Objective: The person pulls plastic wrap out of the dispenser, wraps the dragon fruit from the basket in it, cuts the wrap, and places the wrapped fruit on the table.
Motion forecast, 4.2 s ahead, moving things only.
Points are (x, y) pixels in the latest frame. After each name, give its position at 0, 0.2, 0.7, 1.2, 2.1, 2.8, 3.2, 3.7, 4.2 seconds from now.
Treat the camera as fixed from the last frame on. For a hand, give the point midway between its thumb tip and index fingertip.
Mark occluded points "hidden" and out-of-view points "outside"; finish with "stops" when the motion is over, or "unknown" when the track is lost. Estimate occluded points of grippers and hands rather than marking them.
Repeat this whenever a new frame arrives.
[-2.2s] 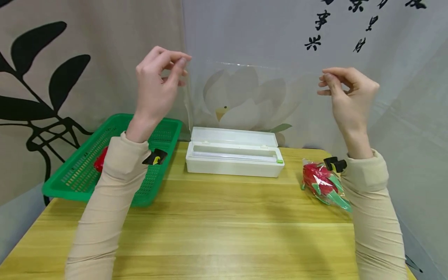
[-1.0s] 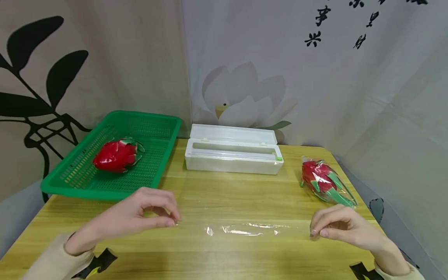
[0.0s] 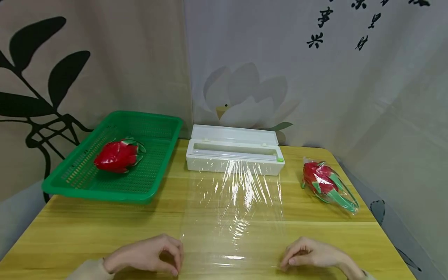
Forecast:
left hand: (174, 274) (176, 276) (181, 276) outside (191, 279) (173, 229) (140, 137) (128, 149) (125, 151)
right hand: (282, 264) (282, 264) (289, 266) (298, 267) (272, 252) stops

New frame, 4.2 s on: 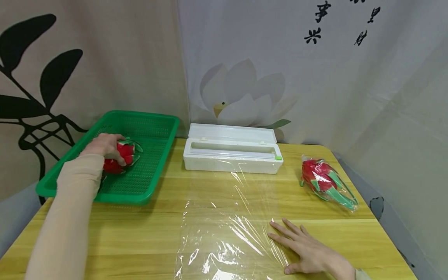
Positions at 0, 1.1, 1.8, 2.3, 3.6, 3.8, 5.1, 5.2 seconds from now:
red dragon fruit: (117, 156) (131, 133) (170, 132) (213, 160) (236, 211) stops
left hand: (121, 151) (130, 133) (167, 140) (208, 168) (232, 219) (233, 218) (186, 267) (183, 274)

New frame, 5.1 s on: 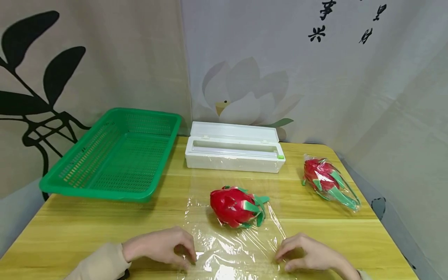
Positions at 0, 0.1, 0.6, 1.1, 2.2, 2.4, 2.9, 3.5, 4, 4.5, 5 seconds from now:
red dragon fruit: (236, 207) (236, 207) (236, 207) (236, 207) (236, 207) (236, 207) (236, 205) (233, 196) (233, 191) (233, 179) (234, 177)
clear plastic wrap sheet: (234, 225) (234, 225) (234, 223) (236, 219) (239, 201) (238, 201) (236, 200) (234, 192) (233, 187) (234, 178) (234, 176)
left hand: (188, 265) (185, 272) (187, 270) (189, 246) (209, 188) (211, 189) (216, 198) (215, 197) (216, 191) (221, 176) (220, 175)
right hand: (276, 262) (276, 270) (279, 269) (281, 246) (265, 193) (262, 195) (251, 205) (245, 202) (242, 195) (246, 181) (249, 181)

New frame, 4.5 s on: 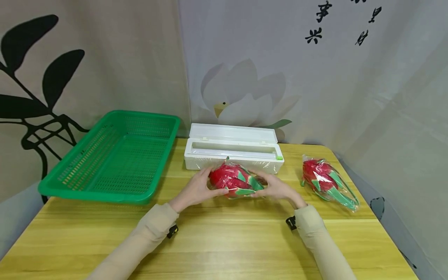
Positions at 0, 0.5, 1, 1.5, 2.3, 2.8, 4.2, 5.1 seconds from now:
left hand: (220, 177) (219, 176) (219, 177) (221, 175) (240, 163) (267, 154) (272, 161) (241, 155)
right hand: (245, 182) (248, 182) (249, 180) (250, 180) (275, 154) (271, 155) stops

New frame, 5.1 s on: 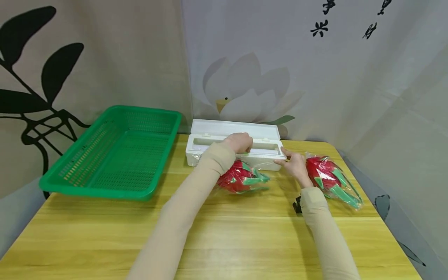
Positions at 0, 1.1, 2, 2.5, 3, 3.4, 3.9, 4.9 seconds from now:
red dragon fruit: (238, 177) (238, 177) (238, 177) (238, 177) (238, 177) (237, 175) (236, 188) (235, 191)
clear plastic wrap sheet: (237, 175) (237, 175) (237, 175) (237, 175) (237, 175) (235, 175) (236, 189) (236, 192)
left hand: (243, 152) (209, 149) (194, 149) (199, 151) (210, 166) (217, 177) (214, 177) (210, 183)
right hand: (274, 154) (273, 152) (272, 153) (267, 157) (262, 171) (259, 179) (257, 178) (258, 183)

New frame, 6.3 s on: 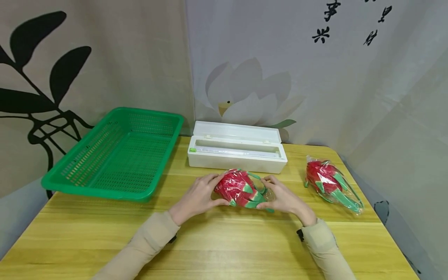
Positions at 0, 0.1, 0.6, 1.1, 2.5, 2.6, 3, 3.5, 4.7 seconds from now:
left hand: (223, 188) (223, 187) (223, 187) (223, 187) (221, 184) (221, 184) (215, 179) (215, 178) (214, 181)
right hand: (253, 192) (253, 192) (255, 189) (267, 194) (251, 190) (251, 190) (252, 190) (253, 188) (253, 187)

